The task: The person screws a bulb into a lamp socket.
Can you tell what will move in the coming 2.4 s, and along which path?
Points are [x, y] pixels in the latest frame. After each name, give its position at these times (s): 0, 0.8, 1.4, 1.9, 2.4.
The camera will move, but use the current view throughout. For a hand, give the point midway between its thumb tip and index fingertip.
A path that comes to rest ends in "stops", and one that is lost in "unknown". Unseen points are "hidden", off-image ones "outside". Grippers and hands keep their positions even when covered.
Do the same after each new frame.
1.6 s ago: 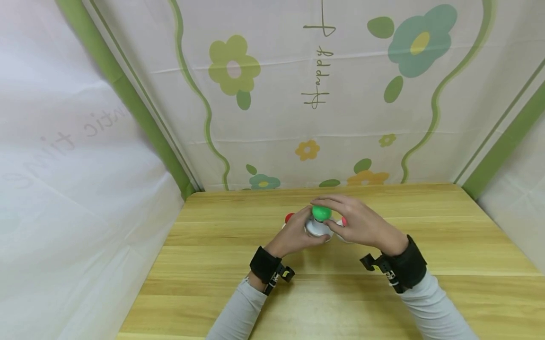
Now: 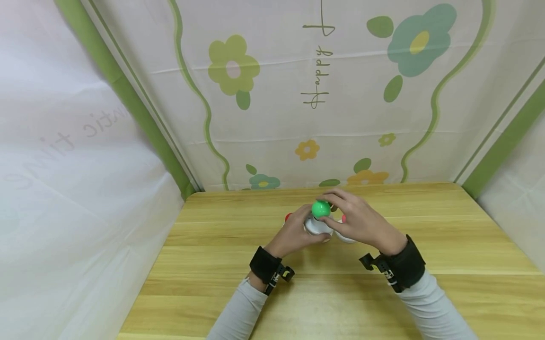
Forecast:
green light bulb: [321, 210] [320, 213] [304, 211] [281, 210] [269, 212]
white lamp socket: [318, 225] [317, 227] [307, 224] [285, 222] [272, 224]
left hand: [330, 224] [323, 215] [308, 214] [284, 212] [271, 215]
right hand: [319, 213] [319, 215] [324, 214] [338, 211] [348, 210]

